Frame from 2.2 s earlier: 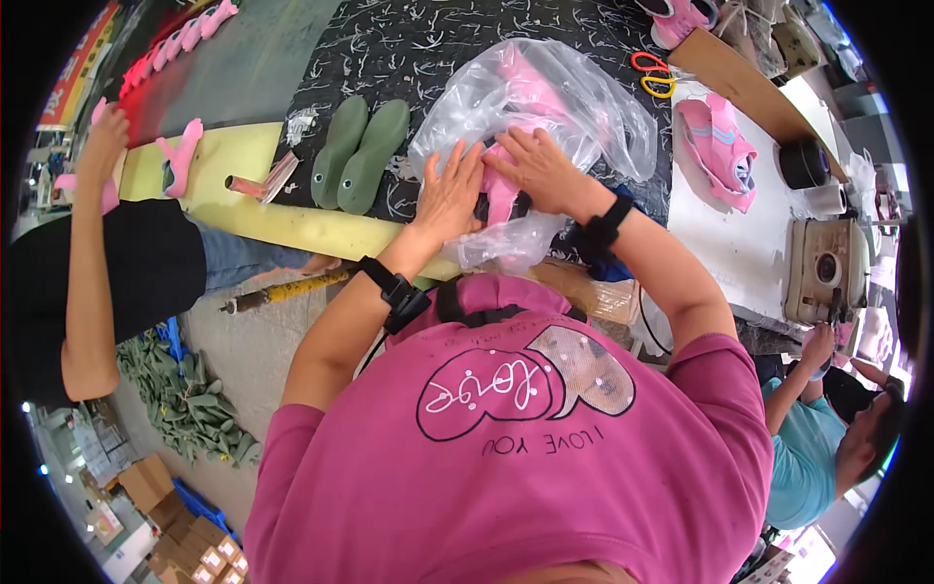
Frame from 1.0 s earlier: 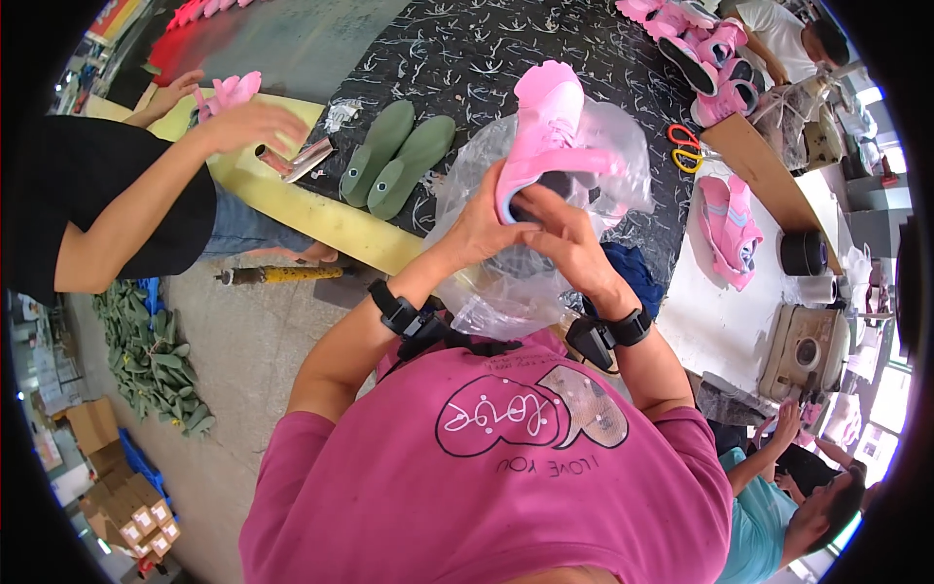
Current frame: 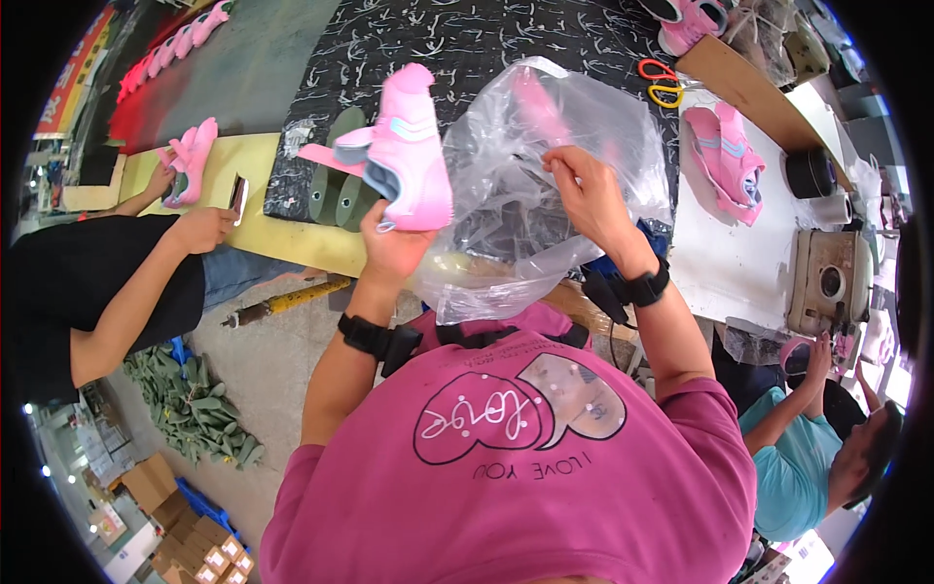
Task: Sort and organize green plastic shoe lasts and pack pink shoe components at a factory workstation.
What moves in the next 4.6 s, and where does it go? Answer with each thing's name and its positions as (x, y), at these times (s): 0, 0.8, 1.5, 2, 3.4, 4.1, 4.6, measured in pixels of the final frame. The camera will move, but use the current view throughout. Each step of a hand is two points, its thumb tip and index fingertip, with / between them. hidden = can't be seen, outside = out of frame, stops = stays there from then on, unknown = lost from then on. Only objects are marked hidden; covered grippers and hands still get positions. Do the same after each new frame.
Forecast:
clear plastic bag: (543, 190) (434, 219) (434, 219) (434, 219) (434, 219) (558, 142) (606, 61)
pink sneaker upper: (404, 153) (469, 133) (417, 132) (423, 129) (442, 138) (468, 176) (494, 221)
pink sneaker upper: (540, 109) (578, 113) (566, 197) (594, 203) (601, 172) (584, 187) (584, 187)
left hand: (383, 192)/(412, 170) (473, 223)/(458, 209) (420, 187)/(432, 175) (433, 185)/(440, 175) (415, 206)/(414, 191) (443, 219)/(435, 194) (459, 232)/(422, 166)
right hand: (558, 170)/(549, 163) (600, 169)/(607, 132) (658, 186)/(640, 169) (680, 192)/(658, 165) (654, 140)/(635, 140) (629, 159)/(640, 129) (696, 73)/(687, 90)

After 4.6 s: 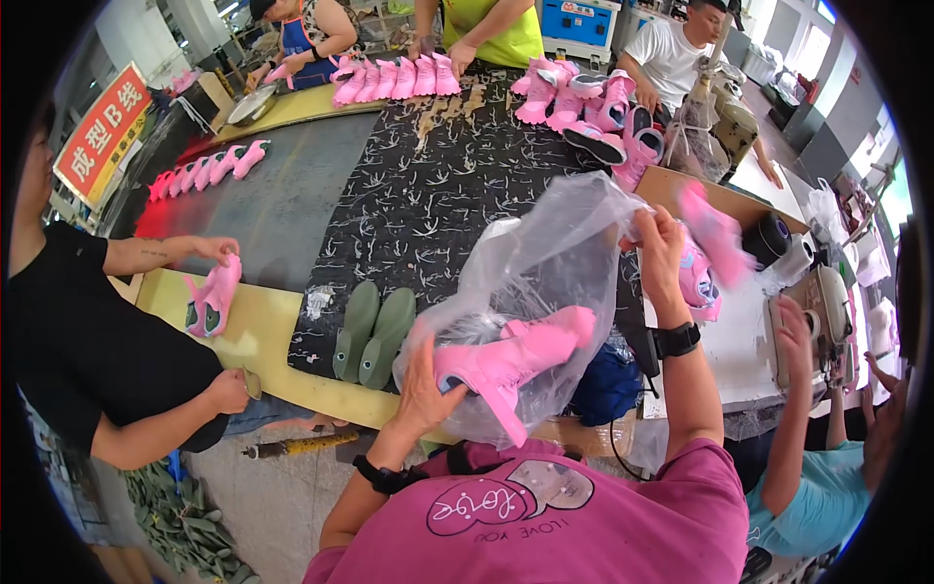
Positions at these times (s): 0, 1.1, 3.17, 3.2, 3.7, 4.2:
clear plastic bag: (525, 292) (513, 333) (600, 291) (606, 286) (569, 313) (552, 308)
left hand: (460, 384)/(427, 331) (467, 435)/(474, 402) (474, 395)/(480, 353) (471, 397)/(475, 361) (414, 410)/(411, 399) (453, 401)/(450, 382)
right hand: (633, 214)/(629, 231) (555, 392)/(568, 393) (601, 338)/(601, 320) (601, 335)/(602, 317) (588, 357)/(583, 342) (557, 365)/(553, 340)

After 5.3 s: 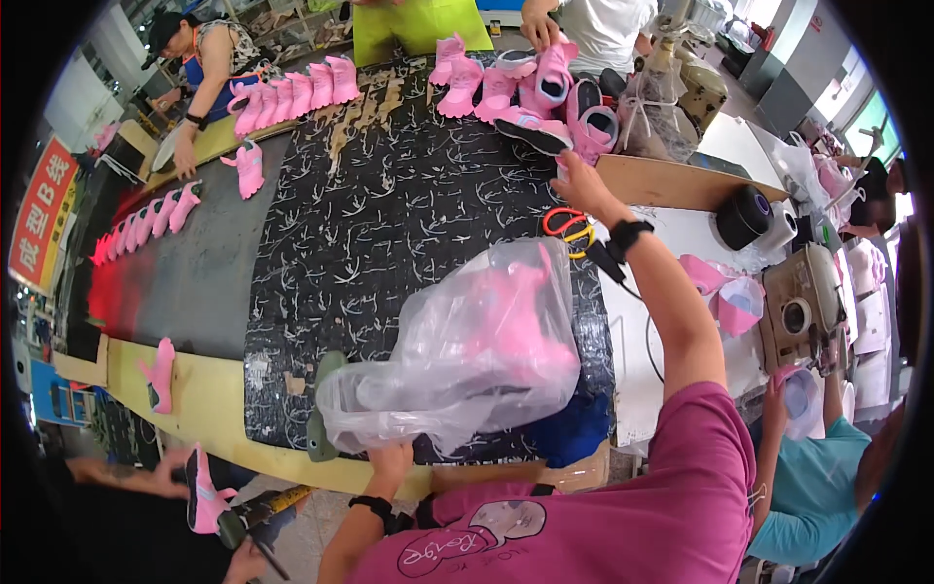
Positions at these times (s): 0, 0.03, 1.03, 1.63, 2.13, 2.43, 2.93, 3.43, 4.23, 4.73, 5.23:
clear plastic bag: (467, 350) (467, 353) (472, 363) (495, 366) stops
pink sneaker upper: (534, 134) (534, 134) (504, 160) (401, 434) (418, 399) (414, 399) (412, 402) (431, 405) (433, 404) stops
left hand: (404, 433)/(398, 422) (400, 439)/(392, 428) (292, 488)/(295, 476) (386, 420)/(387, 373) (425, 409)/(400, 366) (401, 395)/(388, 369) (423, 405)/(410, 377) (421, 387)/(422, 368) (476, 457)/(475, 439) (440, 424)/(434, 397) (427, 375)/(429, 370)
right hand: (550, 187)/(559, 162) (547, 178)/(556, 150) (512, 162)/(509, 158) (472, 370)/(446, 363) (429, 381)/(415, 364) (441, 407)/(427, 377) (439, 395)/(440, 369) (443, 380)/(447, 378) (404, 410)/(420, 421) (451, 398)/(439, 373) (443, 380)/(439, 368)

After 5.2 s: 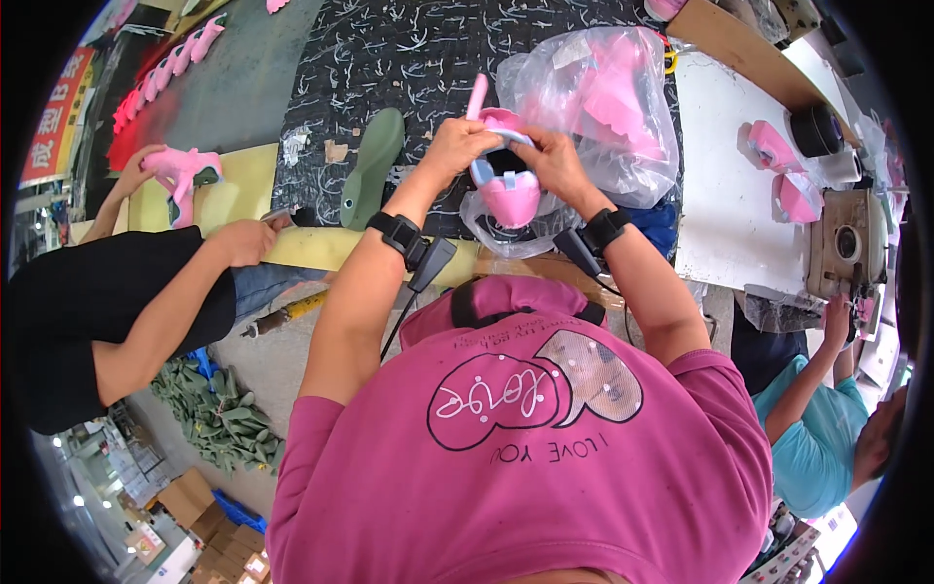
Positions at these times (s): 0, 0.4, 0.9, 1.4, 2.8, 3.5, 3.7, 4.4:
clear plastic bag: (595, 117) (595, 117) (595, 117) (595, 117) (488, 185) (464, 213) (489, 210) (583, 152)
pink sneaker upper: (505, 168) (504, 163) (507, 175) outside hidden hidden hidden hidden
left hand: (494, 137)/(496, 137) (492, 126)/(495, 134) (476, 137)/(477, 127) (427, 223)/(420, 194) (484, 238)/(470, 184) (497, 247)/(499, 208) (501, 262)/(519, 202) (445, 200)/(441, 189)
right hand: (510, 147)/(507, 137) (509, 136)/(504, 136) (511, 145)/(505, 138) outside (485, 201)/(470, 172) (463, 233)/(452, 187) (509, 212)/(508, 189) (646, 172)/(646, 148)

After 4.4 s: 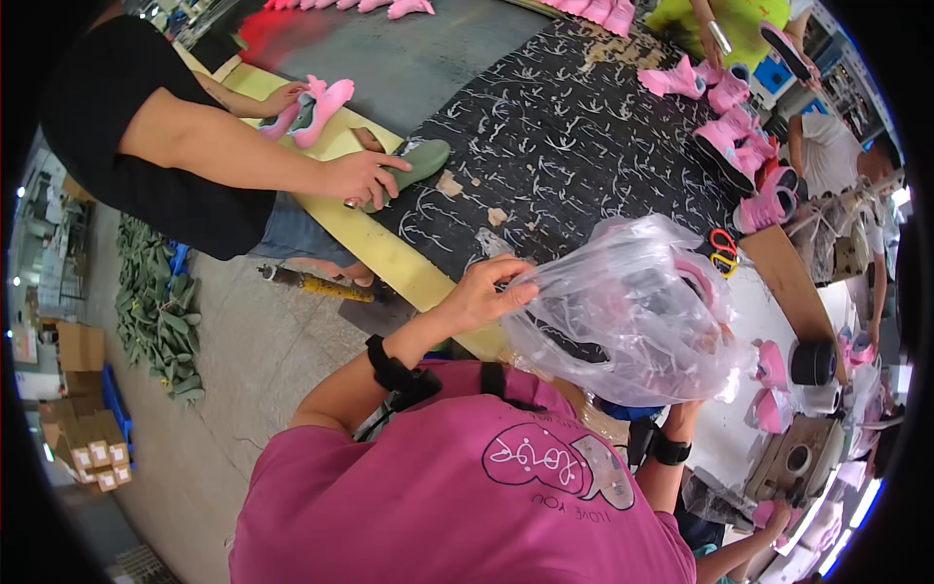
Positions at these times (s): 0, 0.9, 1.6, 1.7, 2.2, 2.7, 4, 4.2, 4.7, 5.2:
clear plastic bag: (635, 310) (550, 309) (566, 324) (566, 324) (562, 320) (564, 316) (556, 327) stops
left hand: (531, 290)/(528, 278) (480, 317)/(486, 281) (542, 333)/(556, 316) (544, 330)/(557, 312) (546, 328)/(563, 305) (542, 323)/(558, 302) (543, 329)/(569, 318) (541, 328)/(565, 319) (542, 327)/(566, 314) (544, 333)/(571, 320)
right hand: (669, 347)/(679, 329) (545, 375)/(557, 339) (534, 383)/(533, 351) unknown

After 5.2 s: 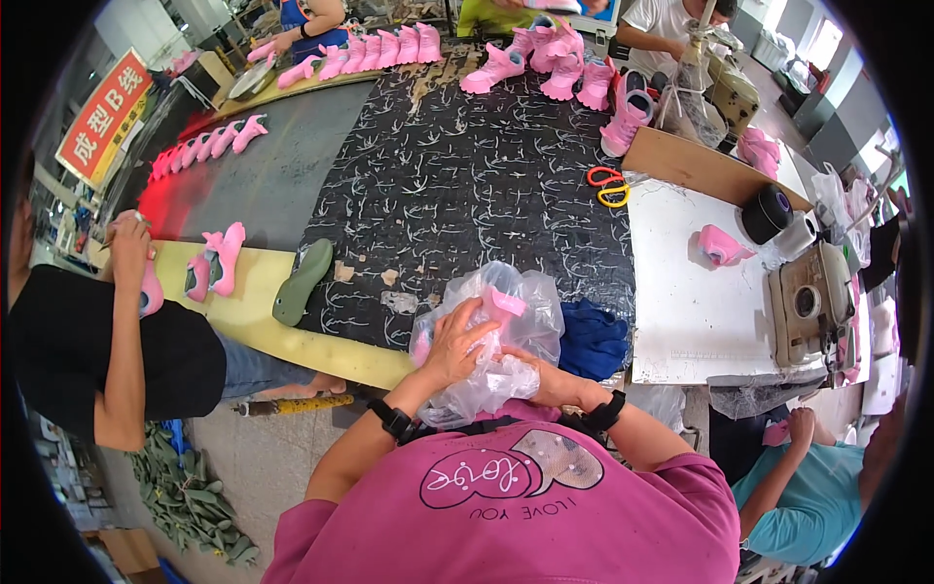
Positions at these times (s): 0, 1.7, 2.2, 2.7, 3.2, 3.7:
clear plastic bag: (489, 336) (654, 206) (675, 251) (679, 260) (682, 274) (682, 274)
left hand: (481, 346)/(496, 323) (427, 329)/(425, 305) (423, 343)/(419, 313) (433, 345)/(429, 314) (412, 368)/(407, 344) (206, 406)/(215, 399)
right hand: (510, 395)/(488, 376) (707, 211)/(707, 196) (684, 307)/(706, 280) (699, 337)/(719, 313) (721, 320)/(733, 288) (594, 347)/(596, 324)

